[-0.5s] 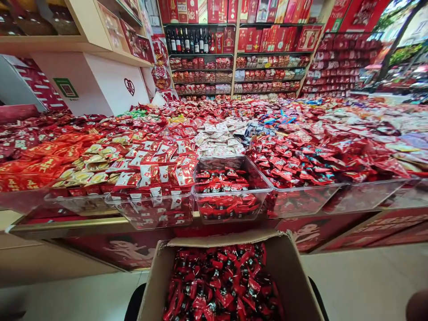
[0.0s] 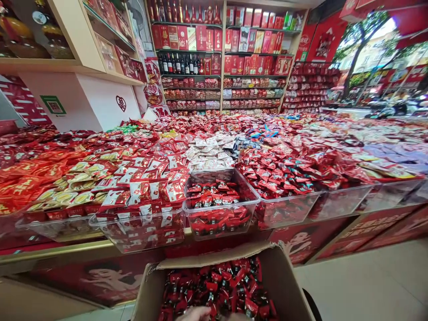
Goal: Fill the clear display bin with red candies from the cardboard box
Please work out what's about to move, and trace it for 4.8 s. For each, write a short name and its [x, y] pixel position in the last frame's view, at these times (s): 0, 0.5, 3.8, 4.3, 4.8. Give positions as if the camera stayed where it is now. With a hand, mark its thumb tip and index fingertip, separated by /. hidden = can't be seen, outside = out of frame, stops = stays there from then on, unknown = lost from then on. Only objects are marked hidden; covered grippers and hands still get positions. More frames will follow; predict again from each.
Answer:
red wrapped candy: hidden [216, 294] hidden hidden [213, 275]

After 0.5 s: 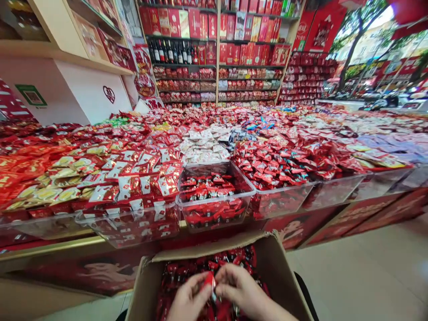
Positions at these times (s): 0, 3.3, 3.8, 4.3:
red wrapped candy: [211, 284] hidden hidden [207, 266]
right hand: [214, 290]/[217, 287] [194, 276]/[193, 275] unknown

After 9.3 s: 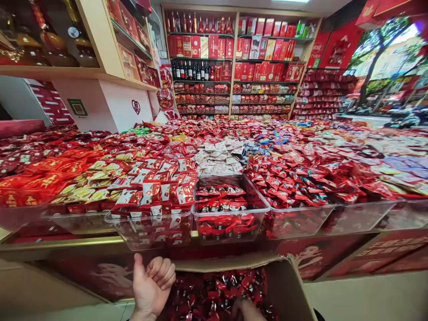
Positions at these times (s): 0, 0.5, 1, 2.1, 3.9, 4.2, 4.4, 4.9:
red wrapped candy: hidden hidden hidden hidden [224, 313] [228, 304] [227, 291] [225, 282]
left hand: [145, 255]/[151, 280] [142, 256]/[172, 246] [143, 254]/[172, 245] [147, 255]/[176, 245] [196, 272]/[202, 269] [229, 288]/[232, 299] [223, 277]/[228, 280] [229, 288]/[230, 275]

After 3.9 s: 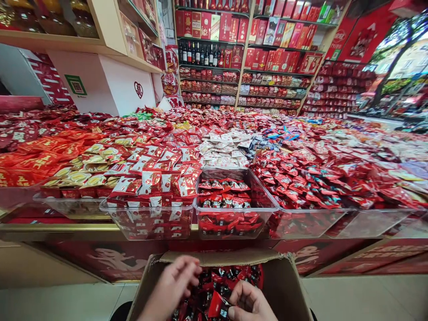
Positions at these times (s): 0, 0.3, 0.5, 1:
red wrapped candy: [219, 307] [226, 301] [225, 288] [223, 278]
left hand: [194, 266]/[200, 262] [227, 285]/[230, 295] [222, 273]/[226, 276] [228, 286]/[229, 271]

